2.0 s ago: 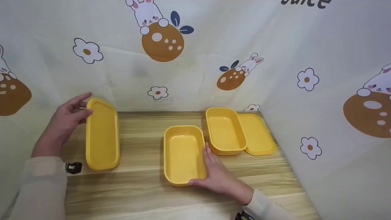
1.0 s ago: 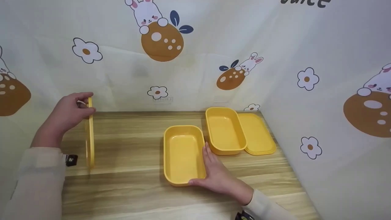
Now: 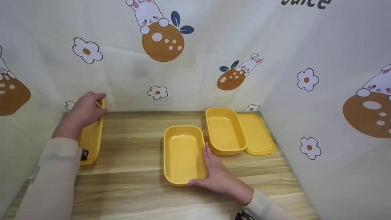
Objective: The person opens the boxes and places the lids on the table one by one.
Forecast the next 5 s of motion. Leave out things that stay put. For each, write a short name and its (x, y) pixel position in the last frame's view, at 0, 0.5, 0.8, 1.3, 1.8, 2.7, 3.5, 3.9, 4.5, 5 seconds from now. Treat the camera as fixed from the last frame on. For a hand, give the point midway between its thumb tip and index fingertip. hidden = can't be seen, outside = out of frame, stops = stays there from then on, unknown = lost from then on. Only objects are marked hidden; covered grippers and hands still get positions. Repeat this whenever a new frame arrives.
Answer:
yellow plastic lid: (92, 133) (98, 133) (101, 134) (105, 135) (106, 134) (95, 135) (95, 136) (95, 136) (95, 136) (98, 138)
left hand: (103, 105) (110, 106) (113, 107) (118, 110) (123, 116) (124, 126) (123, 126) (122, 126) (123, 125) (132, 121)

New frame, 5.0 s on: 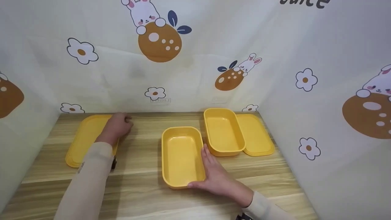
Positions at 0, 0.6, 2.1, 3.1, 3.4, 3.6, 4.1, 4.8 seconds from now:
yellow plastic box: (183, 157) (183, 157) (184, 157) (181, 155) (180, 154) (178, 153) (173, 148) (167, 143)
left hand: (129, 122) (153, 135) (161, 140) (160, 137) (158, 135) (156, 134) (152, 132) (145, 128)
right hand: (193, 167) (200, 163) (202, 169) (200, 164) (199, 161) (197, 160) (192, 156) (185, 150)

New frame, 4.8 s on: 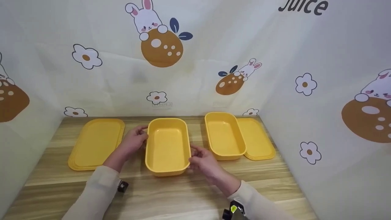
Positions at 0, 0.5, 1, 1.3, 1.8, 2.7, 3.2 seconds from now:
yellow plastic box: (168, 147) (162, 143) (156, 142) (152, 141) (147, 139) (141, 138) (140, 139)
left hand: (146, 132) (142, 130) (135, 128) (132, 128) (126, 126) (122, 126) (120, 127)
right hand: (186, 154) (181, 151) (174, 148) (170, 147) (165, 145) (160, 144) (157, 145)

